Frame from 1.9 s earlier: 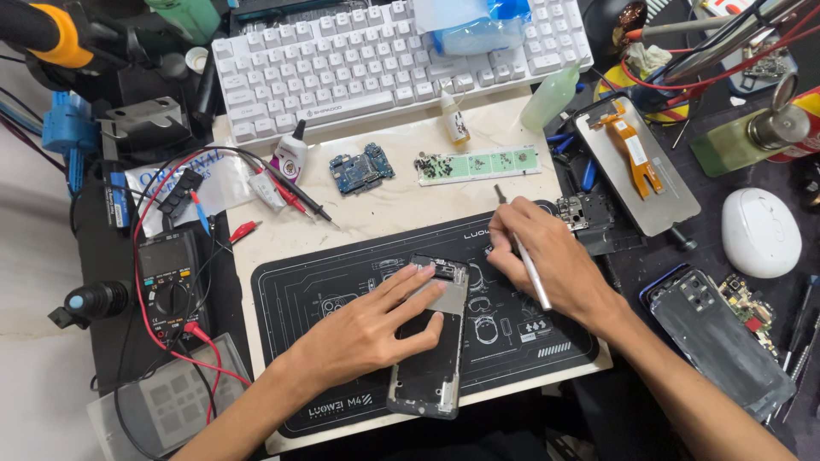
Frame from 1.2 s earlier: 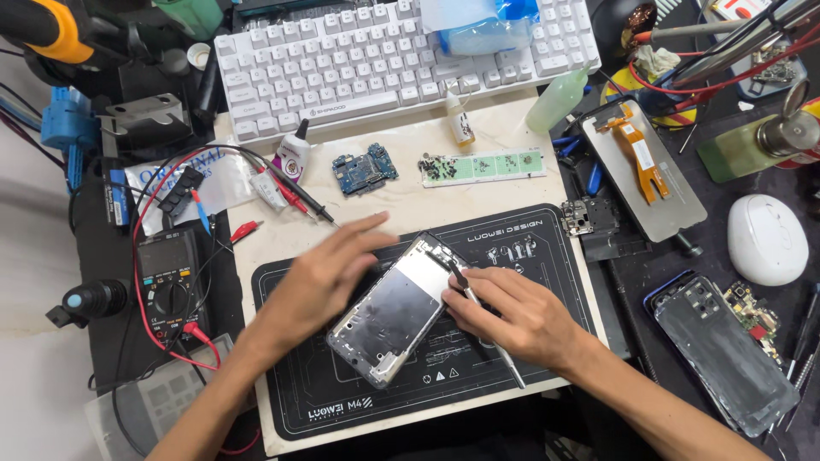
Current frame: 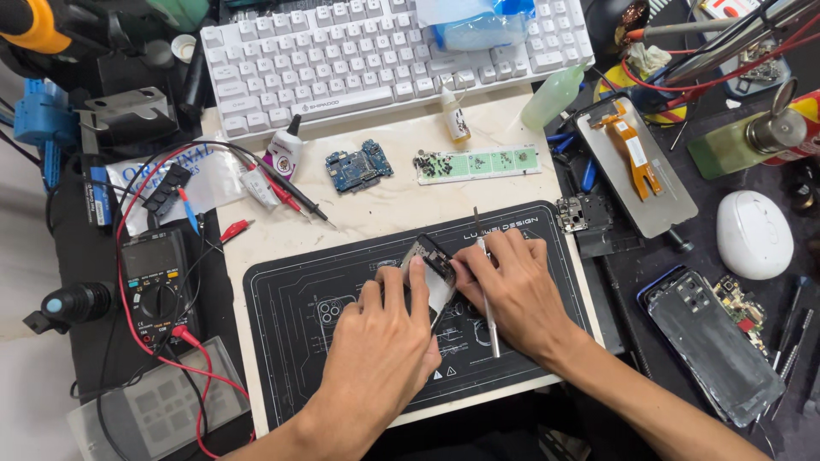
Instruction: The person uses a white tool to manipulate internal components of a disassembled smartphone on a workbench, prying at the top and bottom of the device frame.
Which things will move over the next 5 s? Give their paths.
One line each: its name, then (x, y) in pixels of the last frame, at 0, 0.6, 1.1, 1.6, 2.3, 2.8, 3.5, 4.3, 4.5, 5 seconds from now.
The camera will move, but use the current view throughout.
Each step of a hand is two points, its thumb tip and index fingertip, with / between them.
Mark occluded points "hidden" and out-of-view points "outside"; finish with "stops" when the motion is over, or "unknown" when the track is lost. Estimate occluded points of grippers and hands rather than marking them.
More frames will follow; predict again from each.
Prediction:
silver-white precision knife: (487, 287) (517, 274) (517, 335) (516, 336) (513, 334) (516, 336) (515, 332) stops
right hand: (460, 274)/(464, 258) (481, 262)/(483, 253) (480, 315)/(487, 300) (481, 315)/(495, 308) (475, 318)/(485, 302) (477, 322)/(489, 306) (479, 317)/(490, 305) (477, 316)/(490, 303) stops

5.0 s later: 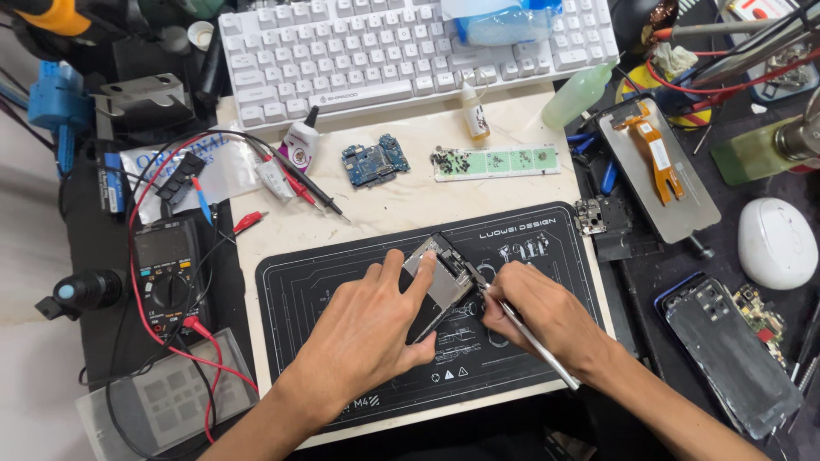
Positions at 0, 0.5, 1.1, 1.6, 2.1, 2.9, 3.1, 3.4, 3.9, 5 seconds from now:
silver-white precision knife: (523, 328) (522, 325) (516, 319) (515, 302) (532, 336) (514, 328) (514, 328) (510, 326) (506, 317) (503, 309)
right hand: (483, 314)/(496, 302) (483, 312)/(498, 296) (471, 302)/(489, 294) (479, 287)/(486, 275) (492, 310)/(500, 297) (478, 301)/(482, 276) (475, 305)/(480, 280) (472, 298)/(478, 277) (471, 296)/(477, 277) (464, 286)/(470, 265)

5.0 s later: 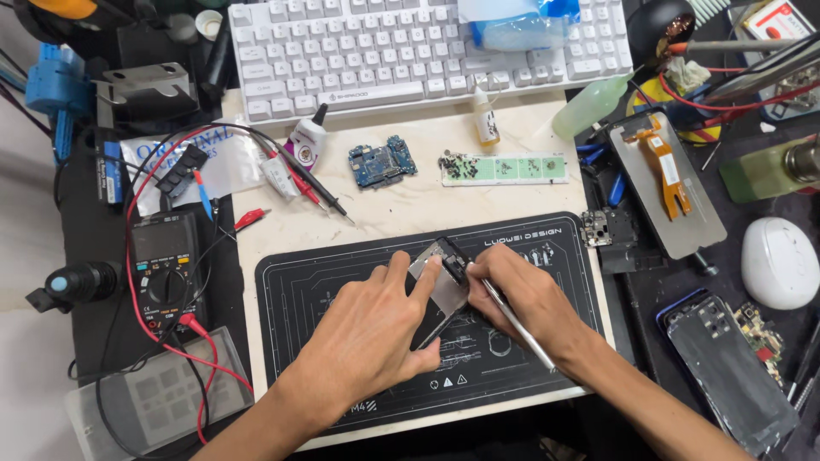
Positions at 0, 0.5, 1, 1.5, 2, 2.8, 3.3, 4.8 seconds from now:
disassembled smartphone frame: (433, 303) (447, 299) (449, 281) (461, 294) (464, 298) (450, 308) (469, 298) (468, 293)
silver-white precision knife: (509, 314) (530, 271) (522, 281) (507, 285) (529, 268) (548, 256) (524, 283) (539, 279)
left hand: (438, 352)/(429, 254) (419, 334)/(432, 258) (419, 329)/(456, 273) (416, 331)/(454, 269) (411, 327)/(451, 269) (434, 353)/(440, 267) (432, 333)/(452, 271) (442, 348)/(445, 301)
right hand: (469, 290)/(476, 268) (482, 266)/(485, 229) (483, 261)/(489, 251) (483, 271)/(488, 258) (488, 257)/(495, 258) (501, 228)/(515, 234) (482, 270)/(483, 251) (490, 270)/(491, 258)

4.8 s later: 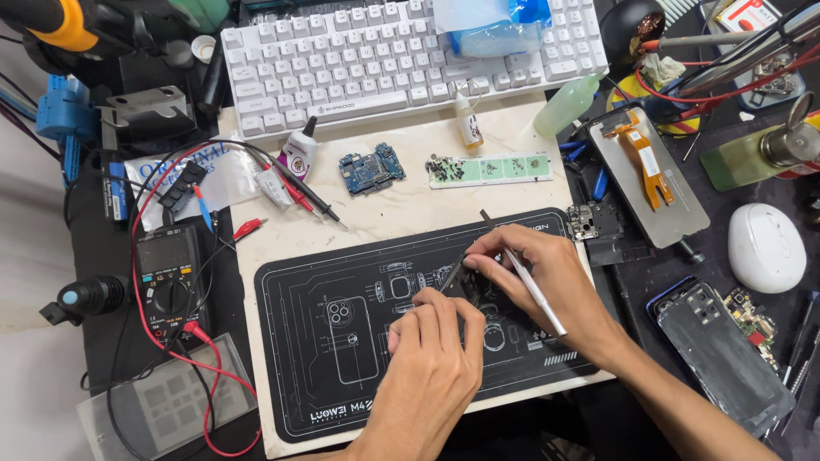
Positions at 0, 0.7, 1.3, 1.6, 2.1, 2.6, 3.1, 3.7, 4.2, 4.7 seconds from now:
disassembled smartphone frame: (456, 289) (460, 291) (459, 291) (462, 285) (464, 285) (469, 289) (455, 304) (424, 307) (428, 305) (433, 306)
silver-white precision knife: (524, 274) (507, 287) (507, 285) (508, 283) (510, 285) (518, 291) (551, 283) (530, 266) (569, 288) (567, 323)
left hand: (432, 344)/(433, 297) (462, 341)/(461, 318) (458, 347)/(455, 292) (461, 342)/(455, 282) (460, 342)/(455, 282) (448, 343)/(452, 278) (427, 336)/(433, 268) (428, 351)/(420, 260) (431, 349)/(420, 258) (435, 350)/(423, 260)
right hand: (476, 267)/(478, 256) (472, 281)/(482, 257) (473, 284)/(484, 259) (471, 279)/(484, 262) (473, 275)/(487, 260) (484, 281)/(496, 264) (523, 269)/(529, 265) (508, 253)/(499, 226) (537, 256)/(511, 232) (526, 301)/(531, 294)

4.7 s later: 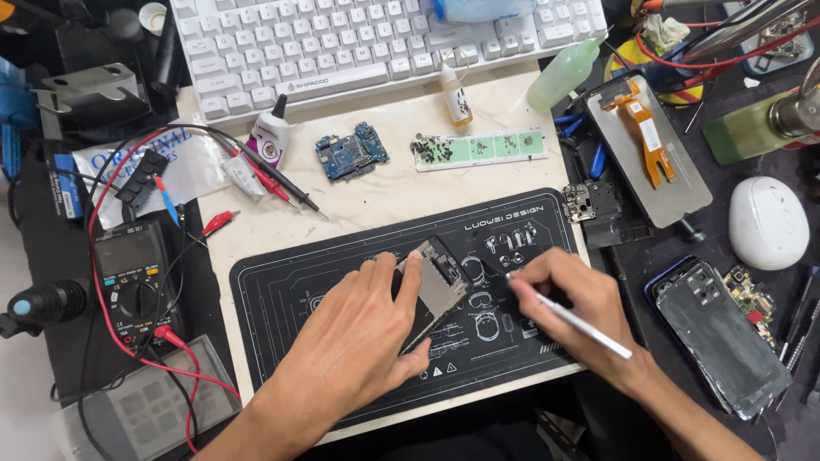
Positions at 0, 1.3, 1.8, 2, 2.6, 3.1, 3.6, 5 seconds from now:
silver-white precision knife: (561, 312) (537, 346) (533, 346) (534, 347) (533, 349) (532, 347) (521, 332) (519, 337)
right hand: (519, 291)/(524, 283) (492, 322)/(501, 305) (488, 325)/(493, 304) (490, 328)/(494, 307) (488, 324)/(494, 303) (487, 324)/(493, 307) (484, 320)/(490, 301) (477, 318)/(479, 298)

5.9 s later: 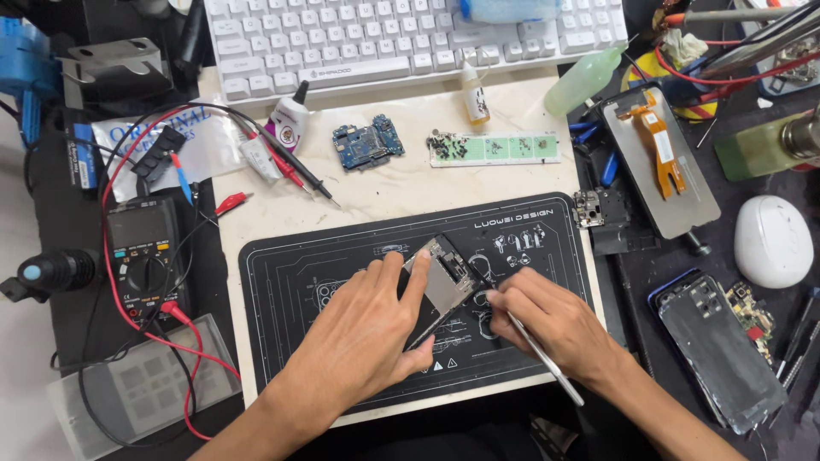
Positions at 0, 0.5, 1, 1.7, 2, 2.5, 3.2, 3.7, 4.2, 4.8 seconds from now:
silver-white precision knife: (530, 341) (520, 330) (520, 328) (517, 323) (519, 318) (520, 320) (518, 337) (518, 334) (505, 317) (507, 320)
right hand: (488, 315)/(494, 297) (485, 316)/(489, 295) (479, 305)/(480, 284) (475, 298)/(481, 283) (475, 297)/(484, 283) (476, 298)/(478, 277) (483, 322)/(486, 297) (484, 320)/(488, 297) (474, 308)/(477, 284) (477, 308)/(481, 287)

